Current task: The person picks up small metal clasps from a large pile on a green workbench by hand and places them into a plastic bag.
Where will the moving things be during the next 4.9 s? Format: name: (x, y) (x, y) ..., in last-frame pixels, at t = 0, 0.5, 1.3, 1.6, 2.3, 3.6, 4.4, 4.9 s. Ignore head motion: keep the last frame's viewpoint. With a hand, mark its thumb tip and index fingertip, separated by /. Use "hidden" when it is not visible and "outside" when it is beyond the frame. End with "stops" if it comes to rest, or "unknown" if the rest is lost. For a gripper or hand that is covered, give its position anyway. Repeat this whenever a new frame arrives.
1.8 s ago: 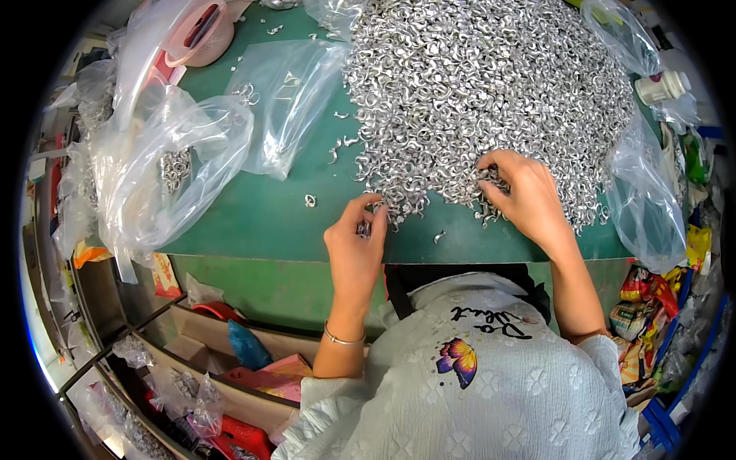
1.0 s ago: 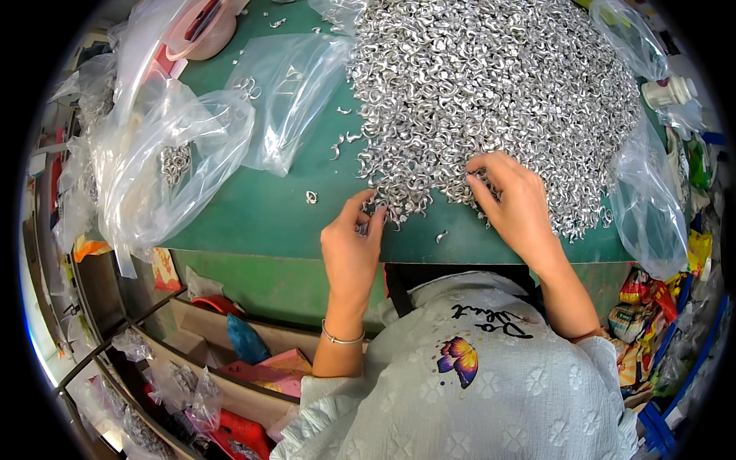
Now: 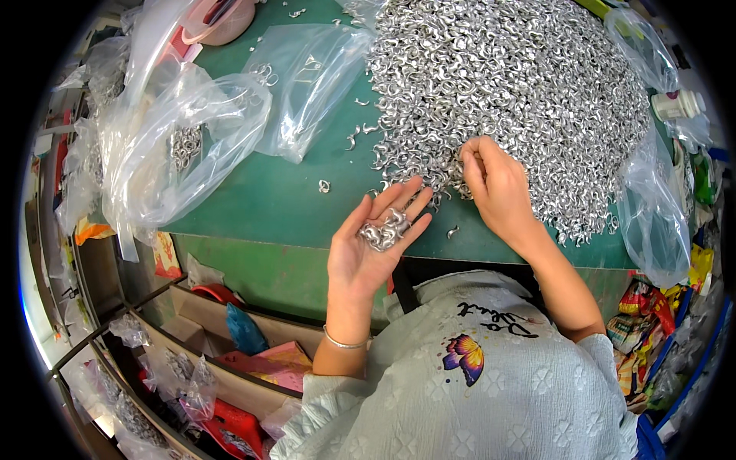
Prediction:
handful of small metal clasps: (384, 230) (389, 238) (408, 241) (409, 252) hidden (462, 180) (463, 202) (470, 222)
small bunch of metal clasps: hidden hidden hidden (515, 167) (518, 177) (573, 191) (582, 202) (537, 191)
left hand: (364, 198)/(398, 183) (379, 203)/(404, 196) (397, 213)/(425, 198) (409, 217)/(429, 212) (456, 183)/(458, 168) (478, 175)/(474, 168) (463, 176)/(481, 187) (479, 196)/(494, 201)
right hand: (466, 157)/(468, 157) (467, 176)/(470, 170) (463, 165)/(464, 158) (518, 146)/(508, 162) (507, 173)/(514, 169) (549, 179)/(544, 178) (584, 188)/(579, 194) (531, 188)/(536, 184)

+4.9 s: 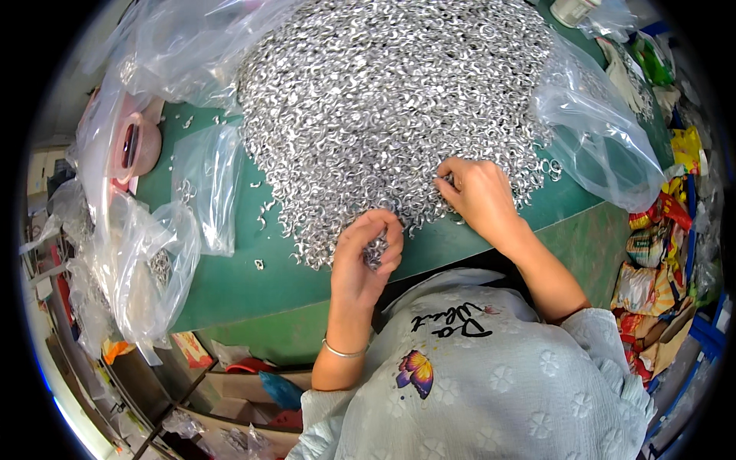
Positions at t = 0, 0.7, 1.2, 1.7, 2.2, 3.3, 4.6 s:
handful of small metal clasps: (375, 250) (432, 245) (455, 198) (458, 197) (452, 199) (468, 188) (464, 163)
small bunch of metal clasps: (449, 179) (547, 180) (547, 172) (521, 175) (553, 176) (523, 161) (555, 171)
left hand: (375, 223)/(392, 220) (447, 213)/(457, 209) (480, 187)/(484, 189) (479, 188)/(481, 184) (477, 187)/(479, 188) (482, 173)/(481, 162) (488, 163)/(480, 159)
right hand: (441, 180)/(444, 174) (526, 164)/(525, 157) (551, 164)/(544, 161) (516, 176)/(517, 169) (536, 174)/(534, 176) (518, 160)/(518, 148) (534, 162)/(530, 161)

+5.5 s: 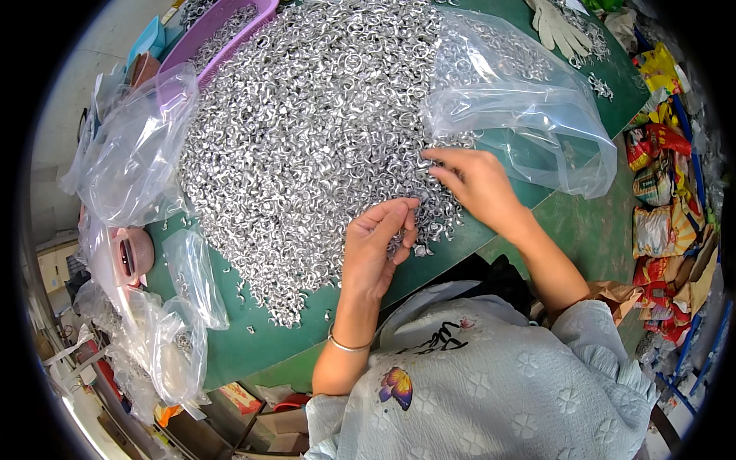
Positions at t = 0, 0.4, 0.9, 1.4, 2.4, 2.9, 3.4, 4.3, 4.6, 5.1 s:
handful of small metal clasps: (394, 243) (391, 249) (390, 250) (387, 253) (389, 250) (388, 250) (390, 251) (384, 254) (380, 257) (379, 258)
small bunch of metal clasps: (477, 174) (474, 173) (448, 187) (468, 184) (472, 185) (476, 172) (443, 172) (458, 195) (479, 176) (471, 195)
left hand: (402, 204)/(416, 201) (398, 211)/(414, 207) (395, 211)/(411, 207) (394, 214)/(407, 209) (388, 211)/(405, 205) (388, 217)/(406, 211) (391, 219)/(411, 214) (384, 223)/(403, 217) (380, 224)/(399, 218) unknown
right hand: (433, 169)/(430, 158) (456, 151)/(452, 163) (439, 188)/(444, 177) (446, 185)/(447, 177) (449, 195)/(444, 191) (444, 174)/(440, 167) (424, 170)/(421, 151) (434, 198)/(435, 190) (448, 180)/(447, 185) (447, 203)/(443, 192)

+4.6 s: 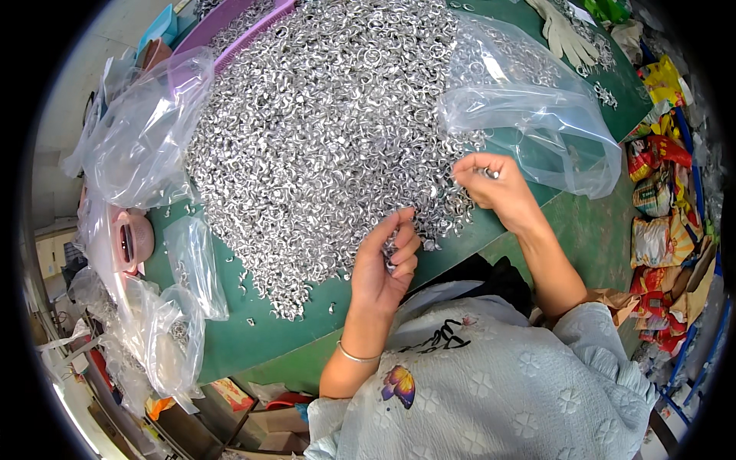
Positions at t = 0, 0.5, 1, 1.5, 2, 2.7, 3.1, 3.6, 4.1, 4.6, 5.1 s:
handful of small metal clasps: (390, 250) (389, 250) (389, 251) (389, 251) (399, 249) (477, 210) hidden hidden hidden hidden hidden
small bunch of metal clasps: (490, 174) (480, 192) (493, 175) (518, 188) (505, 181) hidden hidden hidden hidden hidden hidden
clear plastic bag of clasps: (528, 106) (528, 106) (528, 106) (528, 106) (528, 106) (528, 106) (530, 88) stops
right hand: (460, 177)/(459, 182) (456, 200)/(453, 189) (461, 173)/(452, 177) (492, 186)/(491, 180) (486, 177)/(484, 164) (501, 194)/(502, 182) (536, 177)/(533, 166) (503, 175)/(503, 164) (515, 180)/(511, 180) (470, 187)/(476, 179) (483, 186)/(485, 183)

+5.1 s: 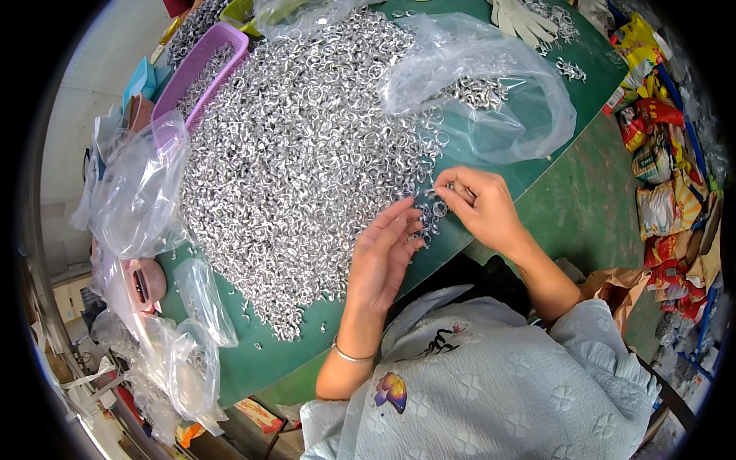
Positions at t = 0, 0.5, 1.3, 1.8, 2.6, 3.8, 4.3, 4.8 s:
handful of metal rings: hidden hidden (406, 250) (400, 253) (390, 265) (396, 262) (390, 268) (380, 269)
left hand: (398, 217)/(412, 201) (398, 208)/(418, 208) (408, 229)/(421, 212) (401, 231)/(412, 213) (386, 234)/(404, 227) (398, 240)/(409, 223) (394, 247)/(405, 227) (382, 246)/(384, 224)
right hand: (442, 196)/(444, 192) (424, 245)/(410, 229) (450, 186)/(448, 180) (424, 198)/(426, 191) (415, 195)/(403, 189) (404, 200)/(402, 158) (402, 196)/(405, 153) (412, 193)/(410, 157)

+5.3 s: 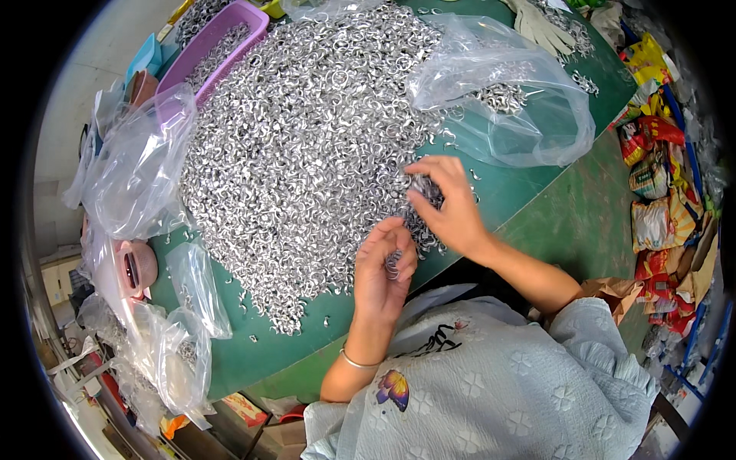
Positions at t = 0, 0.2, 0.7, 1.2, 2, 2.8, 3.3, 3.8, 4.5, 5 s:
handful of metal rings: (393, 263) (384, 263) hidden hidden hidden (377, 241) (386, 245) (396, 248) (382, 234) (384, 253)
left hand: (396, 240)/(399, 218) (384, 240)/(385, 220) (375, 226)/(380, 211) (408, 210)/(403, 201) (417, 225)/(409, 220) (370, 223)/(383, 221) (383, 194)/(378, 184) (398, 222)/(399, 224) (400, 216)/(404, 218) (383, 226)/(399, 207)
right hand: (411, 200)/(407, 175) (405, 220)/(396, 203) (446, 230)/(441, 224) (438, 184)/(441, 179) (445, 200)/(447, 192) (441, 187)/(437, 179) (444, 156)/(438, 145) (472, 147)/(474, 166) (418, 201)/(414, 212) (438, 170)/(438, 180)

